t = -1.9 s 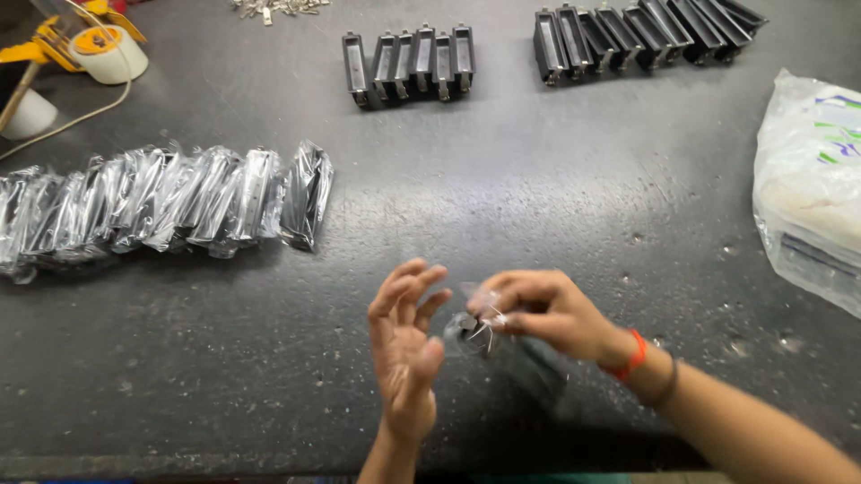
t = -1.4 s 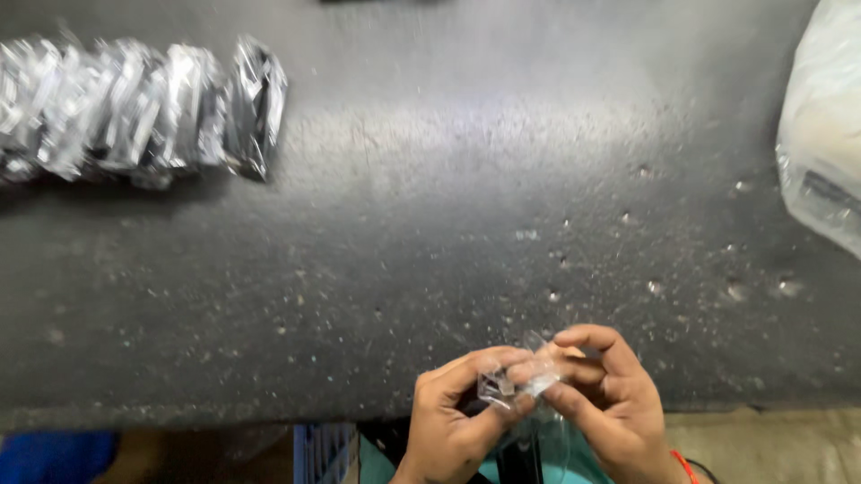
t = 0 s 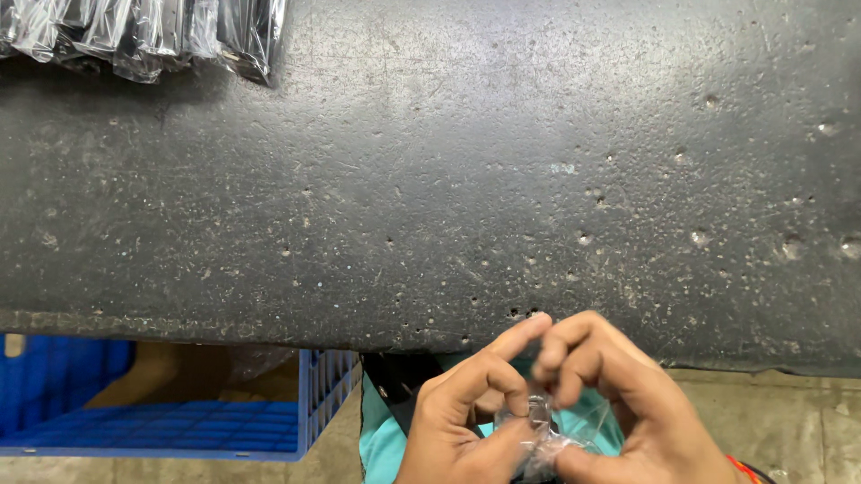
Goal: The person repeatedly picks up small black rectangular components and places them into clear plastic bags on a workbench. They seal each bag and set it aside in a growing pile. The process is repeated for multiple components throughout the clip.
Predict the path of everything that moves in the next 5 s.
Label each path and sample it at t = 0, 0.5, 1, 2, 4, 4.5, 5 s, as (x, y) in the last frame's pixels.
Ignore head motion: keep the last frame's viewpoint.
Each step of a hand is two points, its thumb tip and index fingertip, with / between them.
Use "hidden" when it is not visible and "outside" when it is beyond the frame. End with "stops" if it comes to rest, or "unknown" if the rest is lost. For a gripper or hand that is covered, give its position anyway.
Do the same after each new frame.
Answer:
black component in clear bag: (545, 444) (533, 437) (525, 442) (533, 445) outside outside hidden
left hand: (528, 416)/(512, 414) (511, 457)/(520, 450) (520, 432)/(498, 397) (520, 426)/(514, 412) outside outside (196, 112)/(154, 95)
right hand: (554, 449)/(565, 409) (534, 417)/(541, 389) (534, 425)/(542, 410) (539, 427)/(549, 411) unknown

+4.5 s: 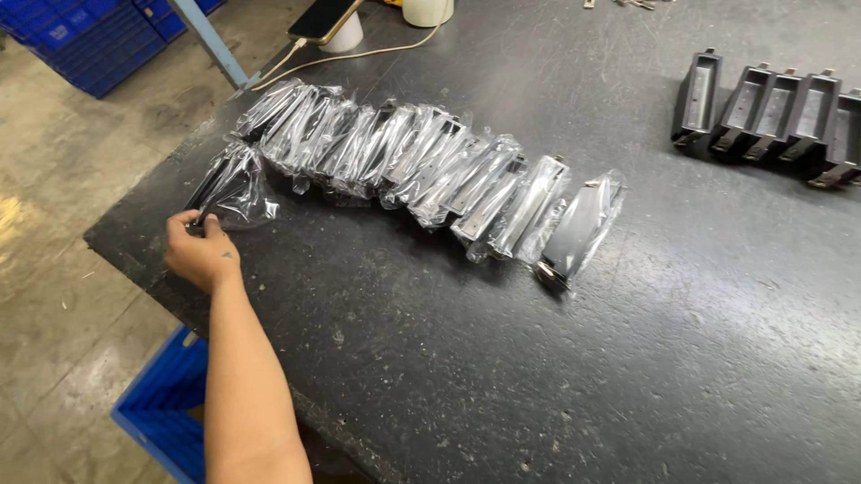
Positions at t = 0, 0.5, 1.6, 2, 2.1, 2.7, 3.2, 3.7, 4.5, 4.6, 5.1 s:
clear plastic bag: hidden hidden hidden hidden outside outside (726, 451) (666, 334) (637, 373) (655, 381) (661, 414)
left hand: (213, 208)/(194, 207) (452, 270)/(441, 255) outside outside outside (708, 393)/(702, 347) (707, 394)/(710, 351) (729, 376)/(737, 335) (748, 397)/(733, 384) (765, 406)/(746, 397) (778, 406)/(764, 417)

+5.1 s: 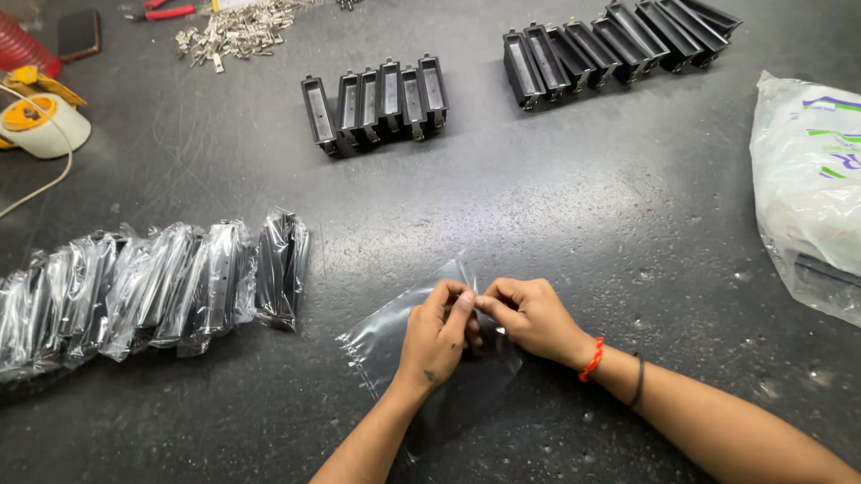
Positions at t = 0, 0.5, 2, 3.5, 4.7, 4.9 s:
clear plastic bag: (420, 350) (436, 368) (468, 306) (415, 308) (448, 341) (472, 346)
black rectangular component: (432, 89) (432, 89) (432, 89) (432, 89) (551, 412) (544, 420)
left hand: (467, 293)/(471, 304) (483, 310)/(475, 323) (521, 372)/(539, 353) (492, 341)/(499, 308) (502, 353)/(516, 330) (540, 388)/(555, 367)
right hand: (483, 301)/(487, 308) (485, 326)/(494, 324) (460, 349)/(454, 303) (458, 156)/(448, 113) outside/(596, 455) (565, 483)/(570, 446)

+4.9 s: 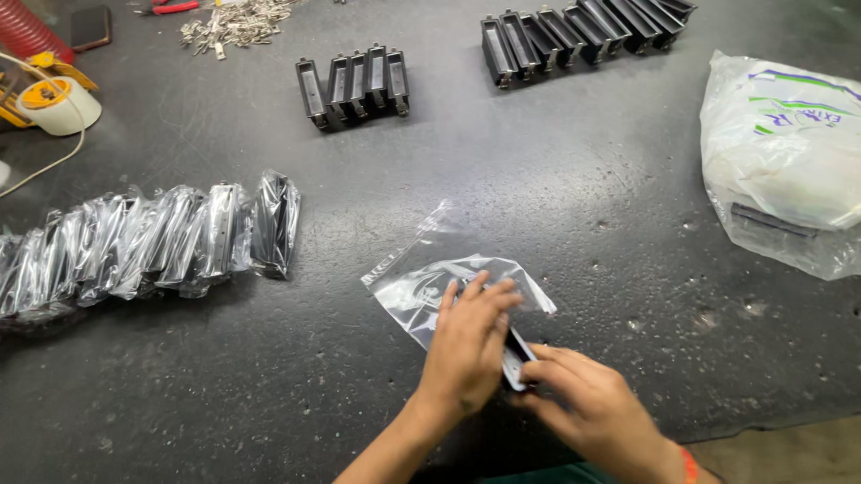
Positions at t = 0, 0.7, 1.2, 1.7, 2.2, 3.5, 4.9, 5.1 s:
clear plastic bag: (444, 282) (458, 284) (441, 278) (442, 301) (435, 293) outside outside outside
black rectangular component: (509, 350) (460, 290) (440, 261) (431, 269) (434, 275) outside outside outside
left hand: (503, 316)/(517, 300) (455, 358)/(455, 358) (436, 357)/(432, 348) (397, 369)/(386, 352) (393, 336)/(391, 318) outside outside/(522, 447) outside/(507, 479)
right hand: (528, 405)/(532, 371) (475, 357)/(469, 335) (433, 321)/(436, 304) (482, 389)/(479, 355) (456, 325)/(446, 318) outside outside outside

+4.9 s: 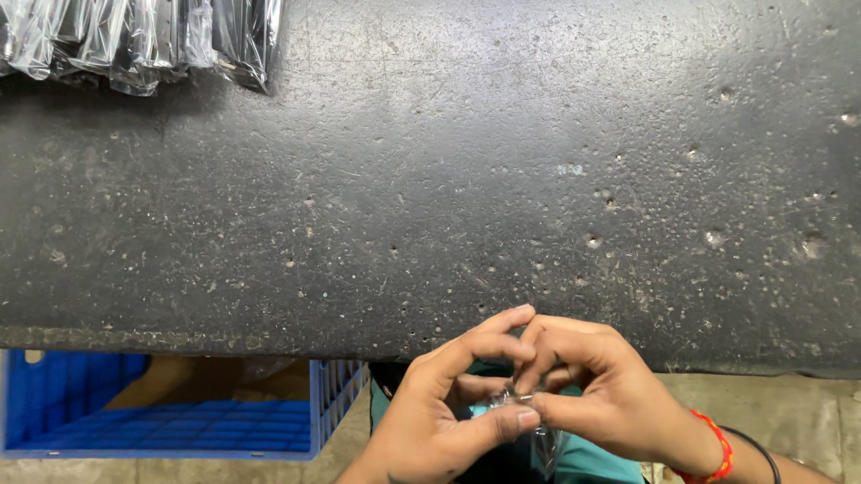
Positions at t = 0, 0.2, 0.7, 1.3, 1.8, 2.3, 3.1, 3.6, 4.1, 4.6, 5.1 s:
clear plastic bag: (522, 430) (525, 430) (500, 397) (159, 168) (165, 189) outside hidden hidden hidden hidden hidden
black rectangular component: (514, 437) (517, 438) (500, 401) (165, 165) (178, 189) outside hidden hidden hidden hidden hidden
clear plastic bag: hidden hidden hidden hidden hidden hidden hidden hidden hidden outside (509, 224)
left hand: (531, 419)/(531, 351) (517, 416)/(505, 378) (493, 389)/(500, 357) (144, 209)/(111, 202) (201, 225)/(141, 208) outside outside unknown
right hand: (528, 409)/(533, 399) (536, 413)/(518, 403) (543, 429)/(528, 406) (554, 75)/(553, 68) (551, 91)/(552, 83) (564, 85)/(565, 76) (560, 124)/(561, 115) outside outside (743, 121)/(724, 124) (501, 150)/(490, 121)

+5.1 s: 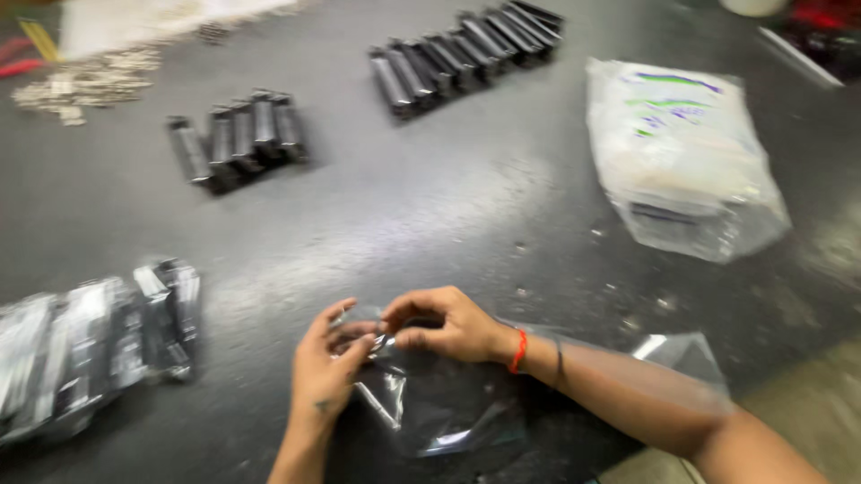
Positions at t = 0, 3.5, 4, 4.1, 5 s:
clear plastic bag: (437, 390) hidden (354, 246) (351, 251) (319, 298)
right hand: (401, 339)/(386, 320) (382, 299)/(383, 299) (382, 306)/(369, 293) (381, 306)/(370, 295) (388, 326)/(382, 309)

